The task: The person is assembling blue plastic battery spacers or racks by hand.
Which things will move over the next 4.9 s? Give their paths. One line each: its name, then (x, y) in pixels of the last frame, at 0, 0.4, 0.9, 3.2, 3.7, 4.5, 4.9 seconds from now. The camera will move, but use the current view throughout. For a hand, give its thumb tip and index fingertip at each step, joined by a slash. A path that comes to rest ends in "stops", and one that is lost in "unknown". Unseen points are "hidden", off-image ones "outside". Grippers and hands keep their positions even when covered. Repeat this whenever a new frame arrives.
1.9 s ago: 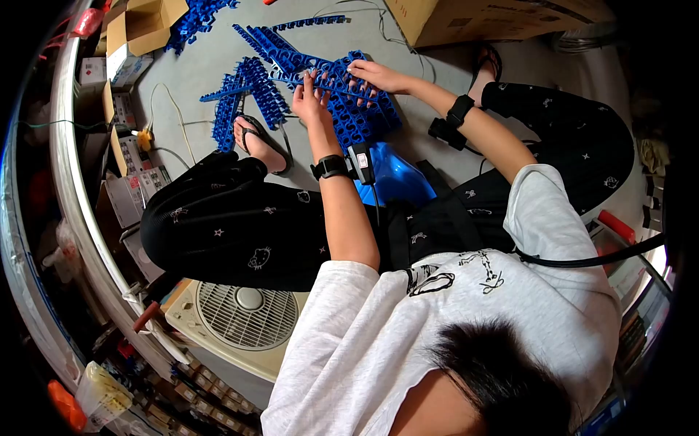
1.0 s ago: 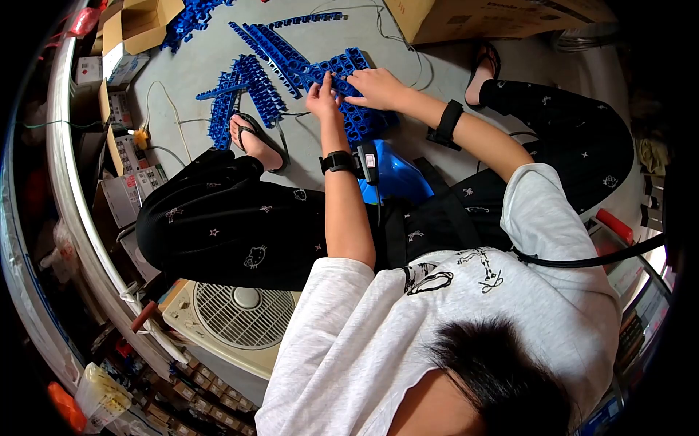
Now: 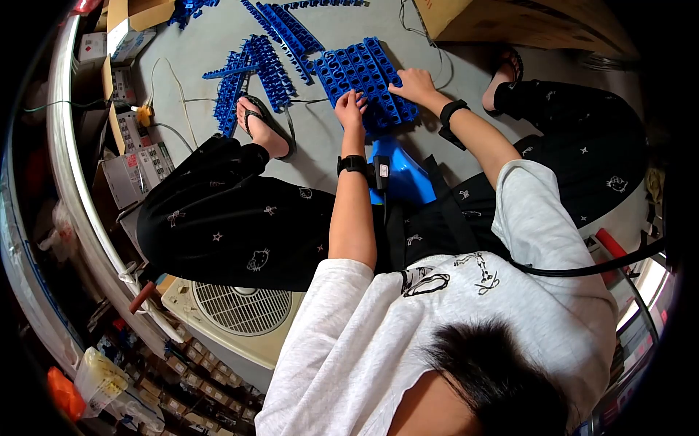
blue plastic spacer with round holes: hidden hidden hidden (291, 52) (299, 74) (305, 64) (297, 71)
blue scalloped plastic strip: hidden hidden hidden hidden (304, 60) (319, 43) (316, 25)
left hand: (352, 86)/(353, 87) (349, 88)/(351, 89) (330, 105)/(324, 111) (293, 77)/(295, 76) (288, 53)/(300, 47) (276, 58)/(289, 44) (280, 59)/(284, 46)
right hand: (390, 82)/(404, 76) (389, 83)/(402, 78) (390, 70)/(403, 72) (280, 29)/(285, 28) (323, 81)/(335, 88) (328, 59)/(346, 57) (325, 63)/(342, 58)

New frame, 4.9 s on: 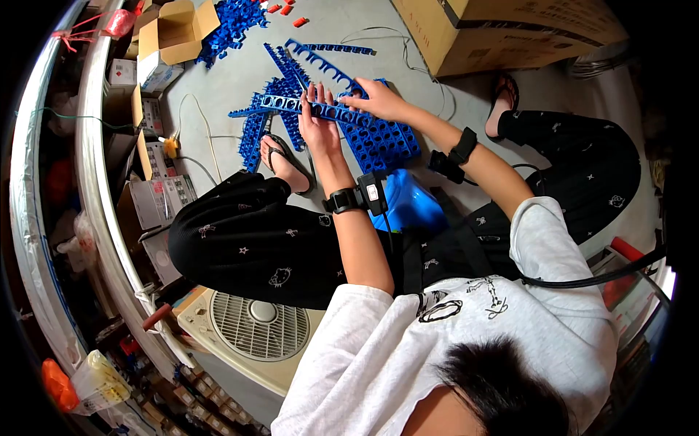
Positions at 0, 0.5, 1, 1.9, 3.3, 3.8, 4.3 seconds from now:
blue plastic spacer with round holes: (317, 109) (323, 106) (325, 112) (347, 128) (334, 135) stops
blue scalloped plastic strip: (331, 69) (344, 67) (340, 77) (354, 111) (346, 77) hidden hidden
blue scalloped plastic strip: (341, 48) (341, 48) (341, 48) (341, 48) (341, 48) (351, 61) (361, 73)
left hand: (302, 98)/(304, 87) (308, 97)/(307, 83) (317, 100)/(315, 91) (358, 130)/(350, 131) (323, 118)/(319, 118) unknown
right hand: (340, 101)/(354, 97) (352, 112)/(354, 91) (351, 124)/(357, 104) (363, 140)/(371, 130) (345, 95)/(360, 96) unknown

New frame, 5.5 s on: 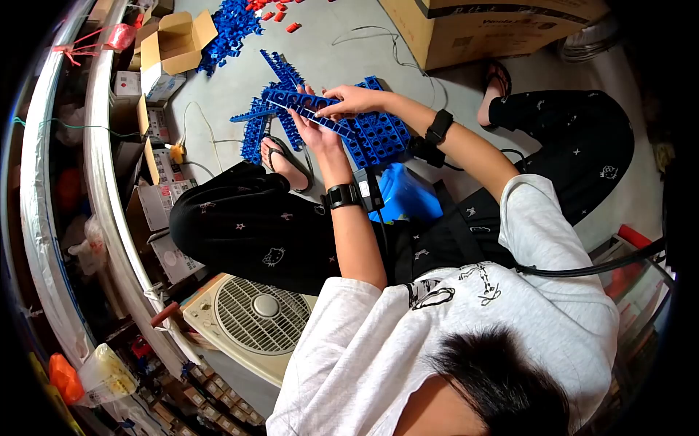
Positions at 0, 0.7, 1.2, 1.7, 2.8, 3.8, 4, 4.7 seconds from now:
blue scalloped plastic strip: (311, 104) (295, 106) (296, 108) (301, 106) (343, 121) (347, 127) stops
blue scalloped plastic strip: (308, 113) (291, 111) (293, 112) (297, 111) (339, 125) (340, 127) (338, 127) (334, 135)
left hand: (287, 107)/(296, 88) (290, 105)/(289, 98) (285, 103)/(288, 96) (289, 102)/(293, 92) (324, 109)/(331, 106) (353, 138)/(347, 144) (354, 139)/(347, 143) (352, 129)/(338, 137)
right hand: (318, 111)/(326, 112) (296, 101)/(300, 102) (300, 101)/(306, 105) (305, 106)/(311, 106) (336, 123)/(341, 111) (349, 127)/(359, 117) (345, 126)/(358, 119) (345, 105)/(354, 100)

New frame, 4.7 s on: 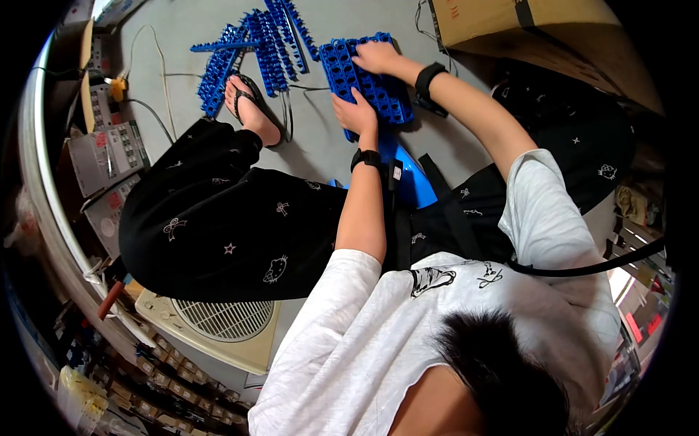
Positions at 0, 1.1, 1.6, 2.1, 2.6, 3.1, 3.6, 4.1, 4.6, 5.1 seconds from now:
blue scalloped plastic strip: hidden hidden (300, 28) (290, 50) (316, 81) (309, 82) (312, 82) (328, 67) (339, 61) (337, 84)
blue scalloped plastic strip: hidden hidden hidden hidden (295, 37) (296, 38) (316, 14) (336, 54) (348, 48) (360, 46)

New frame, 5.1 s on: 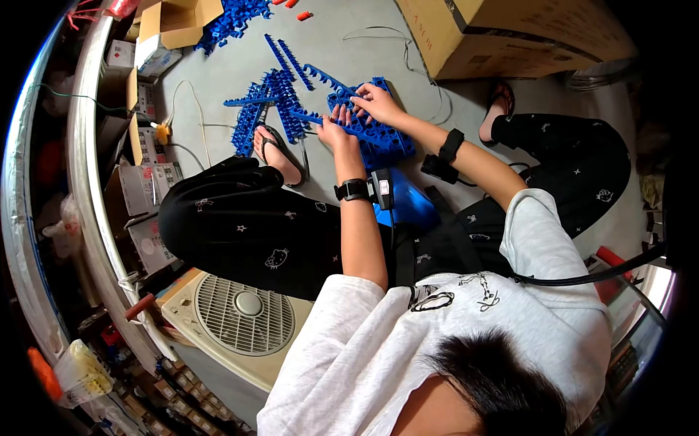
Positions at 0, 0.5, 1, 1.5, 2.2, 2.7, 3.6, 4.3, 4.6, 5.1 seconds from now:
blue scalloped plastic strip: (339, 126) (333, 133) (324, 130) (341, 129) (346, 105) (351, 105) (331, 125) (349, 116) (347, 128) (343, 121)
blue scalloped plastic strip: (347, 92) (329, 71) (310, 84) (311, 83) (356, 83) (361, 82) (334, 104) (356, 91) (368, 77) (346, 108)
blue scalloped plastic strip: (296, 64) (296, 64) (300, 83) (309, 71) (377, 83) (379, 82) (418, 105) (409, 108) stops
left hand: (320, 112)/(324, 110) (309, 119)/(323, 118) (305, 121)/(318, 117) (313, 117)/(326, 110) (365, 88)/(360, 92) (372, 93)/(368, 95) (338, 103)/(338, 108) (357, 101)/(359, 103) (322, 106)/(328, 101) (327, 102)/(338, 94)
right hand: (349, 96)/(354, 95) (318, 85)/(331, 83) (305, 83)/(316, 80) (313, 85)/(318, 83) (379, 74)/(374, 83) (373, 80)/(369, 85) (413, 98)/(419, 102) (345, 81)/(342, 92) (359, 71)/(369, 73) (347, 108)/(347, 106)

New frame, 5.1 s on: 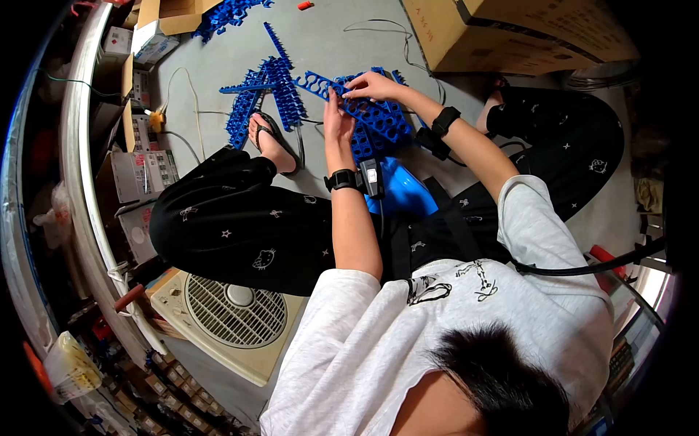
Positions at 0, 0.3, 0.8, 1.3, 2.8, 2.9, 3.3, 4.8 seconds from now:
blue scalloped plastic strip: (341, 108) (343, 104) (347, 112) (348, 117) (332, 103) (337, 105) (350, 113) (356, 114)
blue scalloped plastic strip: (344, 95) (348, 95) (349, 105) (349, 111) (334, 96) (338, 99) (356, 109) (363, 112)
left hand: (325, 88)/(337, 81) (340, 87)/(350, 79) (330, 95)/(340, 90) (325, 102)/(337, 95) (317, 85)/(322, 75) (323, 87)/(329, 79) (347, 97)/(350, 95) (353, 126)/(341, 125)
right hand: (346, 94)/(346, 92) (351, 100)/(351, 99) (360, 116)/(361, 96) (369, 128)/(372, 113) (355, 113)/(361, 97) (359, 117)/(367, 102) (368, 124)/(379, 115) (365, 122)/(379, 119)

